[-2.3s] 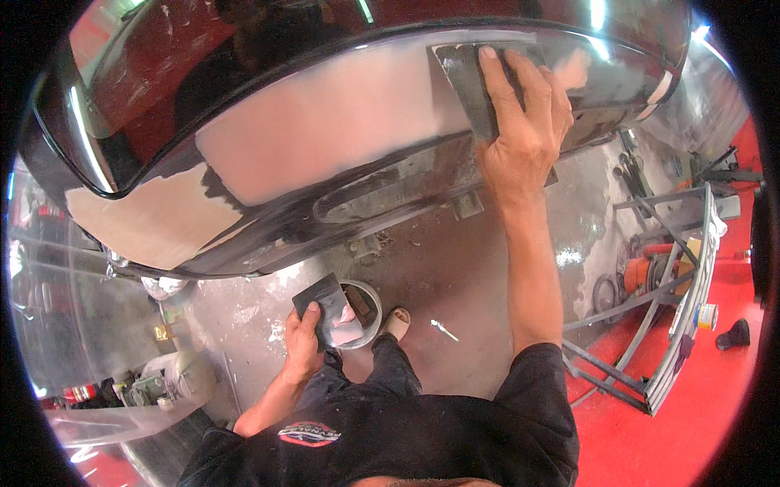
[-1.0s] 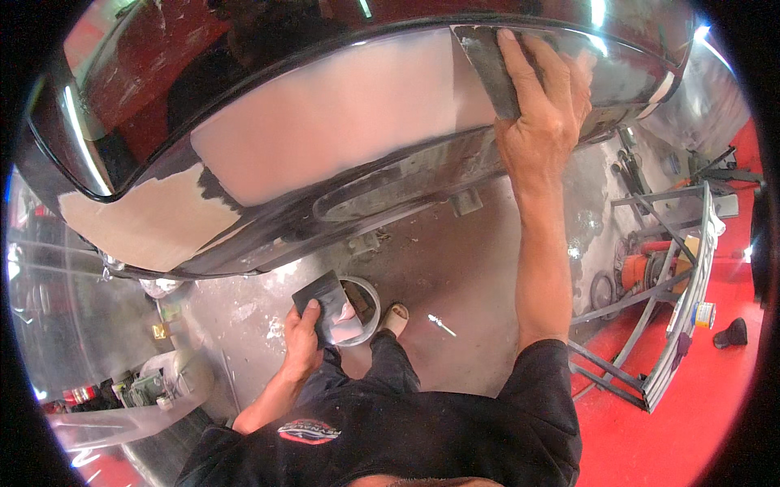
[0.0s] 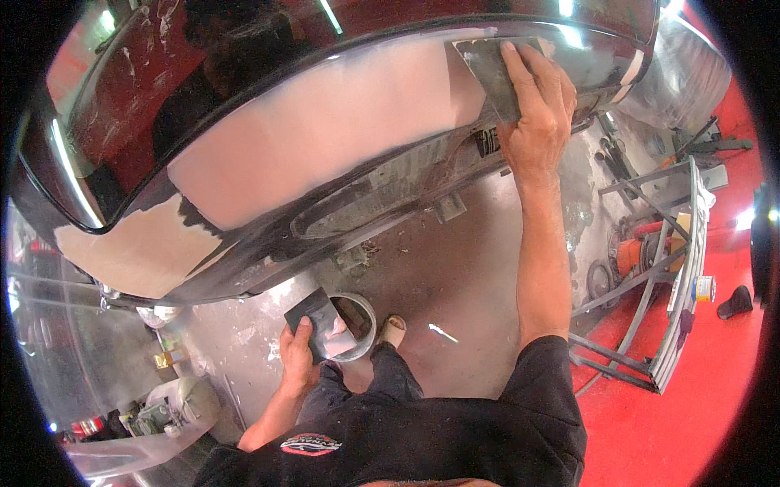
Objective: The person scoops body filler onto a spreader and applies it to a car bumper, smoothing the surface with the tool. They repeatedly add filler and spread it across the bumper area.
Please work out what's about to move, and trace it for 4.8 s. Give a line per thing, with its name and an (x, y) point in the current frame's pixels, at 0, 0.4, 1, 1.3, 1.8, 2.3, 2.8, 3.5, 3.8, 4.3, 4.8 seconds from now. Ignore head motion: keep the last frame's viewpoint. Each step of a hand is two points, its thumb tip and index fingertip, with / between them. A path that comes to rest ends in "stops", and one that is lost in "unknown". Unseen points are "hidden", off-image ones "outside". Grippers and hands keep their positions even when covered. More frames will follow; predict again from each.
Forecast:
dark metal filler spreader: (497, 73) (489, 74) (455, 155) (517, 115) (491, 96) (444, 227) (384, 352) (408, 376) (311, 383) (480, 205) (488, 121)
shiny square metal spreader with pink filler: (321, 325) (320, 323) (319, 323) (324, 319) (322, 323) (326, 304) (321, 291) (221, 315) (221, 320) (231, 292) (228, 301)
left hand: (307, 318)/(312, 311) (306, 316)/(313, 310) (306, 317)/(310, 311) (311, 312)/(316, 306) (309, 317)/(314, 310) (296, 295)/(312, 287) (311, 286)/(322, 278) (198, 295)/(222, 281) (208, 309)/(230, 289) (208, 287)/(212, 259) (211, 294)/(217, 277)
right hand: (514, 95)/(506, 48) (507, 96)/(495, 47) (468, 164)/(460, 139) (524, 135)/(528, 93) (500, 116)/(502, 73) (438, 241)/(440, 203) (385, 373)/(364, 352) (394, 385)/(414, 367) (315, 396)/(287, 376) (467, 217)/(491, 190) (481, 140)/(500, 104)

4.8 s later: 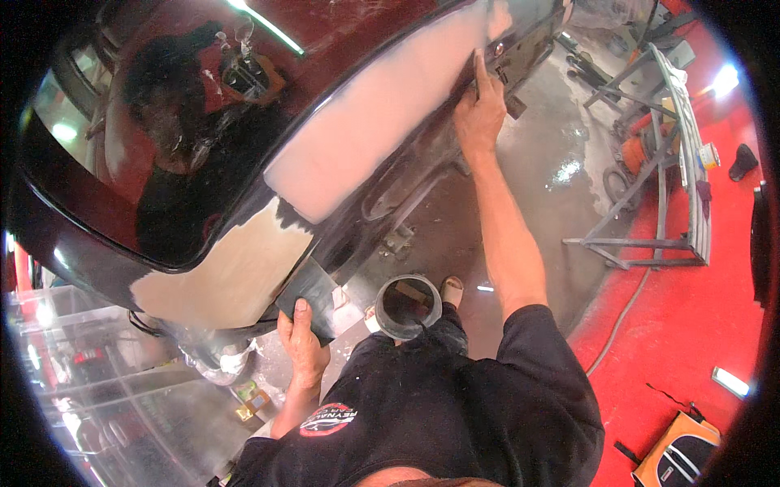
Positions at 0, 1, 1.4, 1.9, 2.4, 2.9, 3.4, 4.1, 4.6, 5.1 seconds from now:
dark metal filler spreader: (477, 75) (443, 106) (368, 174) (322, 247) (503, 53) (487, 32) (365, 128) (476, 118) (491, 32) (389, 114)
shiny square metal spreader with pink filler: (318, 302) (317, 321) (289, 336) (274, 338) (297, 341) (298, 340) (291, 336) (290, 342) (295, 341) (295, 337)
left hand: (300, 301)/(299, 285) (291, 320)/(295, 303) (267, 343)/(262, 321) (256, 349)/(253, 325) (268, 345)/(270, 322) (280, 346)/(274, 324) (270, 341)/(271, 317) (265, 346)/(264, 322) (269, 346)/(271, 321) (270, 341)/(272, 316)
right hand: (477, 92)/(480, 59) (439, 127)/(448, 83) (368, 198)/(373, 144) (350, 270)/(329, 230) (499, 64)/(508, 38) (486, 50)/(489, 15) (364, 154)/(357, 90) (473, 132)/(476, 97) (491, 51)/(494, 21) (389, 141)/(388, 82)

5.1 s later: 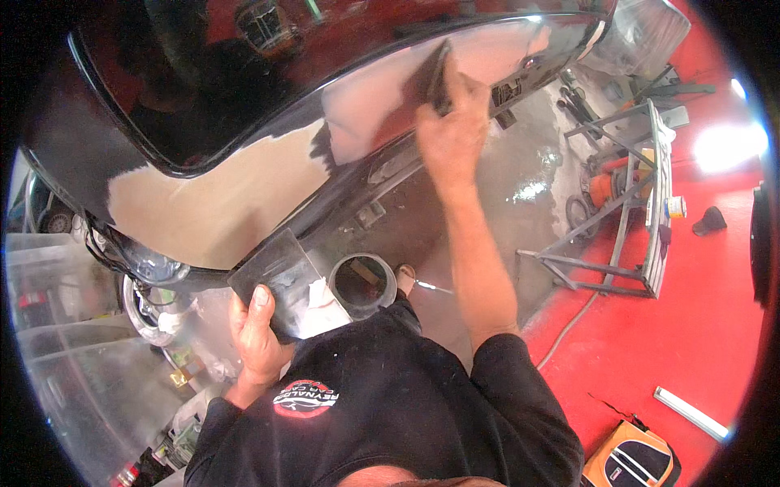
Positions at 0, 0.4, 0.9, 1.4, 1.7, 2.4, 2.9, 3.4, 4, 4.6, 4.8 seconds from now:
dark metal filler spreader: (441, 83) (322, 168) (521, 84) (484, 81) (367, 152) (383, 288) (385, 256) (321, 208) (332, 197) (442, 120) (478, 101)
shiny square metal spreader with pink filler: (289, 287) (276, 295) (287, 301) (290, 295) (275, 291) (326, 257) (310, 267) (263, 299) (269, 306) (288, 299) (302, 292)
left hand: (260, 288)/(264, 259) (246, 299)/(250, 270) (256, 303)/(261, 278) (260, 297)/(263, 270) (238, 294)/(244, 266) (310, 256)/(313, 244) (287, 250)/(301, 238) (230, 283)/(243, 267) (235, 286)/(251, 272) (255, 277)/(271, 265) (272, 273)/(288, 262)
right hand: (430, 108)/(453, 56) (335, 201)/(315, 142) (516, 98)/(527, 79) (471, 100)/(489, 68) (367, 178)/(379, 128) (388, 311)/(362, 292) (389, 280)/(381, 253) (300, 219)/(316, 196) (319, 201)/(345, 176) (434, 133)/(462, 99) (468, 112)/(497, 83)

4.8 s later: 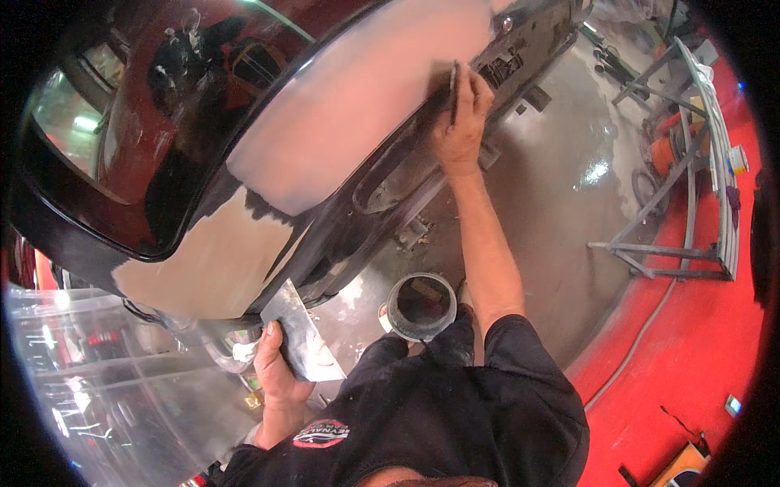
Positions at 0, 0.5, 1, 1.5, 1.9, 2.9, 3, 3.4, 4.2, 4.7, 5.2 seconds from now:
dark metal filler spreader: (455, 93) (541, 242) (553, 245) (523, 269) (548, 288) (436, 329) (428, 337) (361, 376) (479, 330) (481, 316) (458, 280)
shiny square metal spreader with pink filler: (300, 335) (387, 260) (422, 256) (492, 245) (504, 250) (379, 334) (348, 336) (330, 354) (410, 315) (370, 316) (360, 333)
left hand: (268, 320)/(285, 308) (364, 254)/(372, 241) (396, 242)/(404, 233) (490, 237)/(488, 218) (488, 235)/(495, 228) (363, 320)/(376, 311) (327, 323)/(342, 310) (326, 350)/(334, 333) (399, 308)/(404, 294) (369, 308)/(361, 302) (354, 324)/(355, 321)
right hand: (452, 108)/(463, 63) (556, 253)/(558, 208) (565, 261)/(566, 215) (527, 297)/(511, 273) (545, 310)/(541, 298) (453, 346)/(422, 333) (448, 347)/(418, 332) (366, 392)/(344, 376) (479, 343)/(471, 323) (482, 326)/(480, 310) (457, 284)/(462, 271)

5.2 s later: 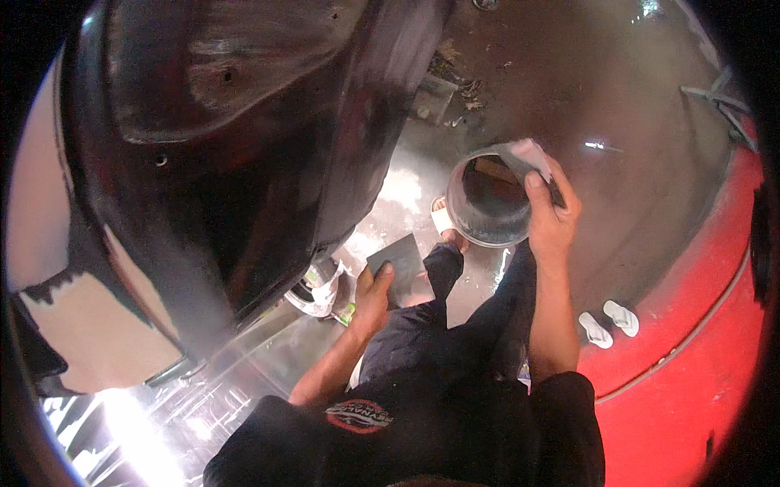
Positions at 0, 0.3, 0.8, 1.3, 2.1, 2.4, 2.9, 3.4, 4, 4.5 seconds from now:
dark metal filler spreader: (529, 166) (480, 86) (443, 19) (411, 105) (403, 96) (458, 21) (420, 55) (462, 38) (391, 104) (448, 12)
left hand: (388, 265)/(392, 257) (381, 277)/(384, 267) (380, 276)/(383, 267) (379, 276)/(369, 260) (380, 274)/(381, 271) (378, 275)/(381, 268) (383, 273)/(382, 268) (380, 274)/(366, 257) (384, 272)/(365, 257) (380, 274)/(384, 271)
right hand: (528, 175)/(531, 148) (474, 89)/(471, 63) (449, 38)/(441, 1) (426, 123)/(416, 90) (430, 116)/(404, 84) (461, 34)/outside (421, 73)/(415, 31) (459, 50)/(458, 10) (416, 127)/(383, 100) (447, 21)/outside

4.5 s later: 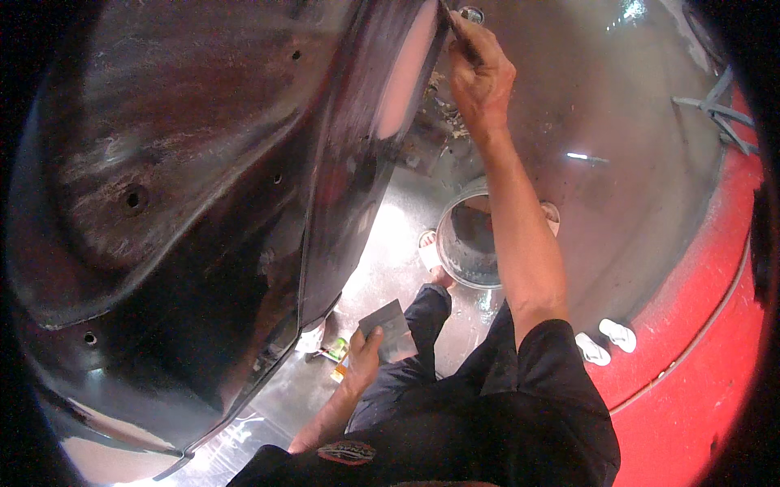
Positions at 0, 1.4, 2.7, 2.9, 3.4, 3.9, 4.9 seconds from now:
dark metal filler spreader: (458, 34) (420, 133) (478, 73) (438, 66) (483, 60) (439, 95) (434, 72)
left hand: (377, 330)/(380, 324) (380, 331)/(367, 312) (378, 330)/(369, 316) (379, 330)/(382, 323) stops
right hand: (457, 45)/(454, 17) (441, 162)/(432, 130) (473, 97)/(470, 56) (450, 86)/(442, 49) (475, 68)/(480, 51) (435, 112)/(437, 73) (440, 94)/(436, 48)

